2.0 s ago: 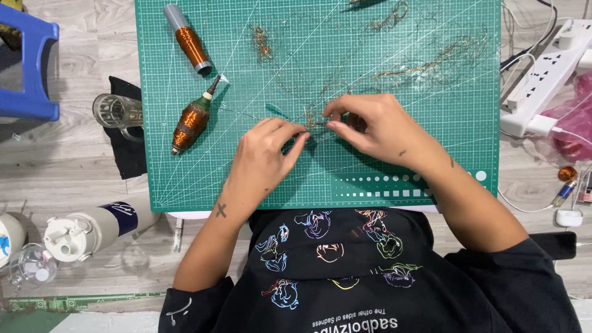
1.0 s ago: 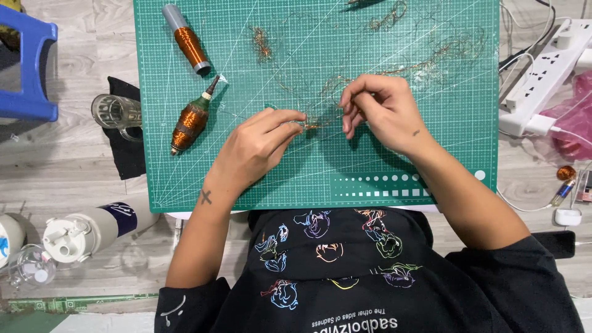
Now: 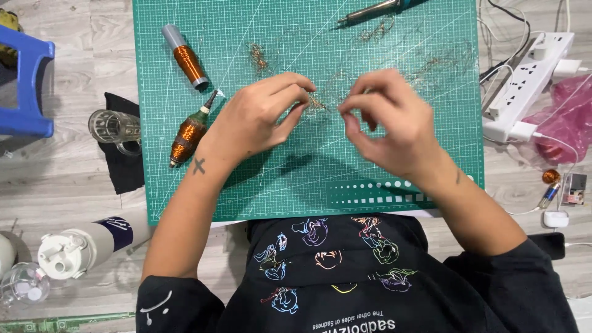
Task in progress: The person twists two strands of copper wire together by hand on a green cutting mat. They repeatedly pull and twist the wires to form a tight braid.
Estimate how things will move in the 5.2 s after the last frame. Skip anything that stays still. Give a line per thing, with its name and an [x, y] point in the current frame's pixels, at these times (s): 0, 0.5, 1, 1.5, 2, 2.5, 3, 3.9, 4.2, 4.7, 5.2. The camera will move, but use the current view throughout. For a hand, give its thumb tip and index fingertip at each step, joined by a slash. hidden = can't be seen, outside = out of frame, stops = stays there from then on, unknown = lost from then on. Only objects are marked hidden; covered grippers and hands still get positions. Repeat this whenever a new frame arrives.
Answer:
left hand: [305, 105]/[301, 104] [305, 105]/[302, 102] [304, 106]/[304, 105] [308, 106]/[308, 103] [305, 99]/[304, 94] [301, 100]/[313, 102] [301, 103]/[308, 100] [296, 100]/[314, 101] [304, 109]/[313, 105] [313, 110]/[315, 107] [313, 108]/[315, 102]
right hand: [348, 108]/[345, 109] [321, 106]/[328, 101] [322, 103]/[329, 102] [322, 104]/[330, 100] [327, 106]/[330, 102] [331, 109]/[326, 108] [335, 101]/[332, 102] [337, 101]/[329, 107] [338, 98]/[329, 103] [335, 97]/[329, 101] [329, 105]/[338, 103]

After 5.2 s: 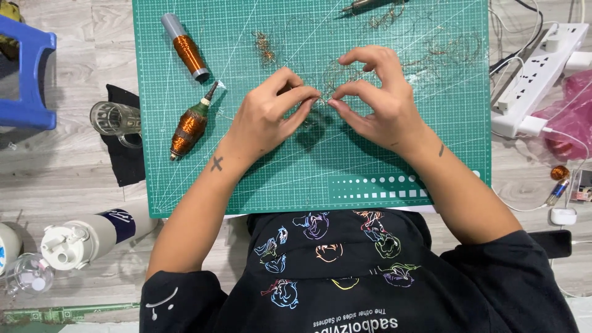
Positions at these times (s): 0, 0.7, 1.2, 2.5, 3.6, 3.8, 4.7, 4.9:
tangled thin copper wire: [326, 96] [326, 94] [323, 96] [320, 96] [340, 90] [346, 88] stops
left hand: [314, 100]/[316, 93] [315, 102]/[318, 92] [312, 99]/[311, 97] [319, 99]/[312, 109] [319, 101]/[314, 104] [317, 101]/[314, 104] [321, 100]/[318, 107] [321, 104]/[316, 111]
right hand: [330, 97]/[339, 95] [334, 91]/[339, 95] [337, 94]/[335, 94] [327, 95]/[322, 95] [366, 73]/[362, 65] [378, 59]/[375, 50] [355, 64]/[347, 63] [370, 49]/[363, 47]

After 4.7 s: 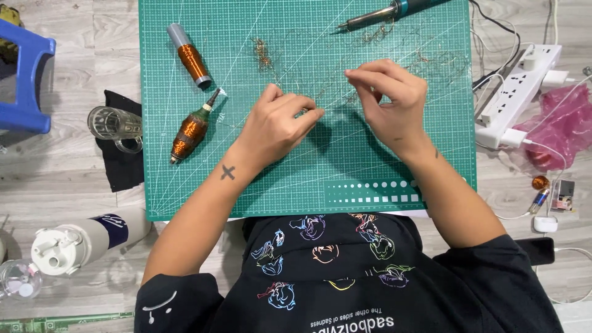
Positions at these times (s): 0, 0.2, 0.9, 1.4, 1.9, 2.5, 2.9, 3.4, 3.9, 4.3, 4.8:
tangled thin copper wire: [340, 100] [343, 101] [323, 108] [351, 91] [323, 107] [328, 108] [338, 102] [365, 93] [386, 89] [382, 91] [356, 105]
right hand: [353, 75]/[345, 75] [366, 63]/[360, 60] [334, 91]/[330, 101] [405, 34]/[400, 35] [343, 93]/[329, 98] [342, 98]/[344, 99] [356, 89]/[357, 94] [414, 47]/[392, 50] [506, 16]/[485, 27] [474, 47]/[452, 43] [406, 99]/[374, 93]

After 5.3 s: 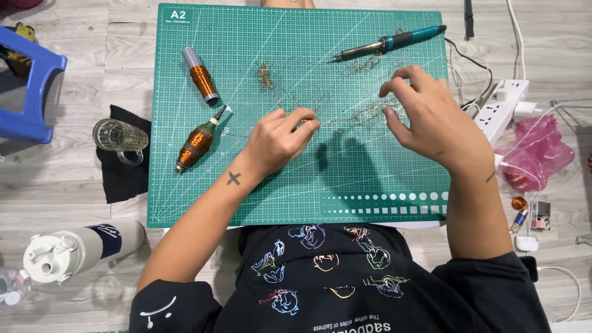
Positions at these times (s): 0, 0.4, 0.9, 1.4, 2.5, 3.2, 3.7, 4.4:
tangled thin copper wire: [361, 115] [367, 111] [376, 111] [381, 113] [373, 106] [367, 109] [357, 111] [342, 112]
left hand: [313, 119]/[313, 124] [319, 125]/[317, 127] [314, 123]/[313, 128] [314, 125]/[315, 124] [316, 138]/[343, 126] [315, 135]/[345, 123] [315, 141]/[322, 129] [333, 117]/[339, 112]
right hand: [385, 111]/[386, 93] [393, 85]/[394, 86] outside/[569, 132] outside [394, 180]/[392, 166] [348, 138]/[346, 134] [356, 131]/[354, 129] [342, 111]/[344, 113]

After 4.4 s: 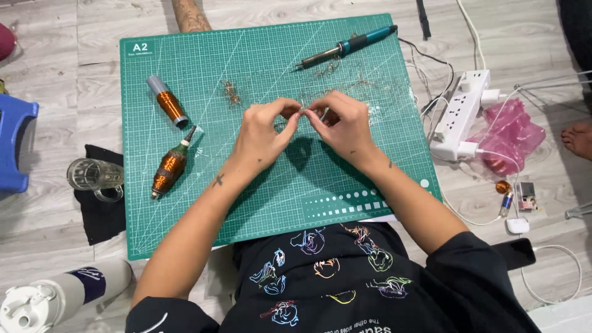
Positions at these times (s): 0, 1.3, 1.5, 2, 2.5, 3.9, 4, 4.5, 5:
tangled thin copper wire: [307, 109] [300, 115] [301, 117] [301, 122] [300, 118] [340, 90] [344, 89] [353, 90] [357, 100]
left hand: [300, 116]/[304, 110] [286, 118]/[293, 104] [291, 122]/[294, 104] [298, 119]/[299, 112] [299, 123]/[302, 119] [296, 130]/[299, 128] [295, 129]/[299, 129] [292, 129]/[293, 130] [287, 132]/[287, 136]
right hand: [308, 109]/[309, 110] [308, 118]/[306, 119] [308, 118]/[303, 120] [304, 124]/[305, 127] [299, 109]/[308, 111] [413, 6]/[409, 12] outside/[420, 8] outside outside/[576, 20]

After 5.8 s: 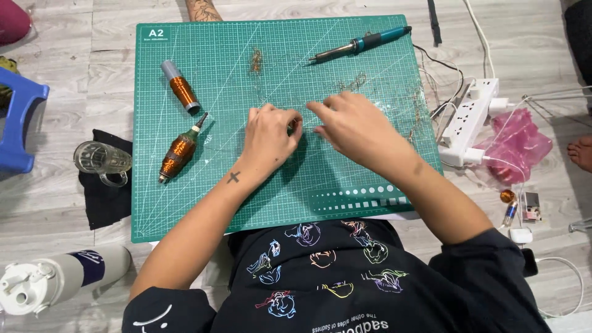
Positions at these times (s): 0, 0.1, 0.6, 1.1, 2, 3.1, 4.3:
tangled thin copper wire: [402, 111] [400, 113] [368, 121] [387, 125] [401, 133] [350, 118] [349, 109]
left hand: [297, 125]/[298, 124] [295, 124]/[297, 123] [290, 125]/[294, 125] [296, 121]/[299, 115] [376, 149]/[387, 140] [331, 115]/[345, 120] [326, 110]/[329, 110]
right hand: [319, 127]/[315, 108] [321, 121]/[318, 115] [511, 97]/[511, 83] [544, 241]/[537, 241] [405, 178]/[413, 173] [353, 104]/[356, 105] [357, 78]/[340, 89]

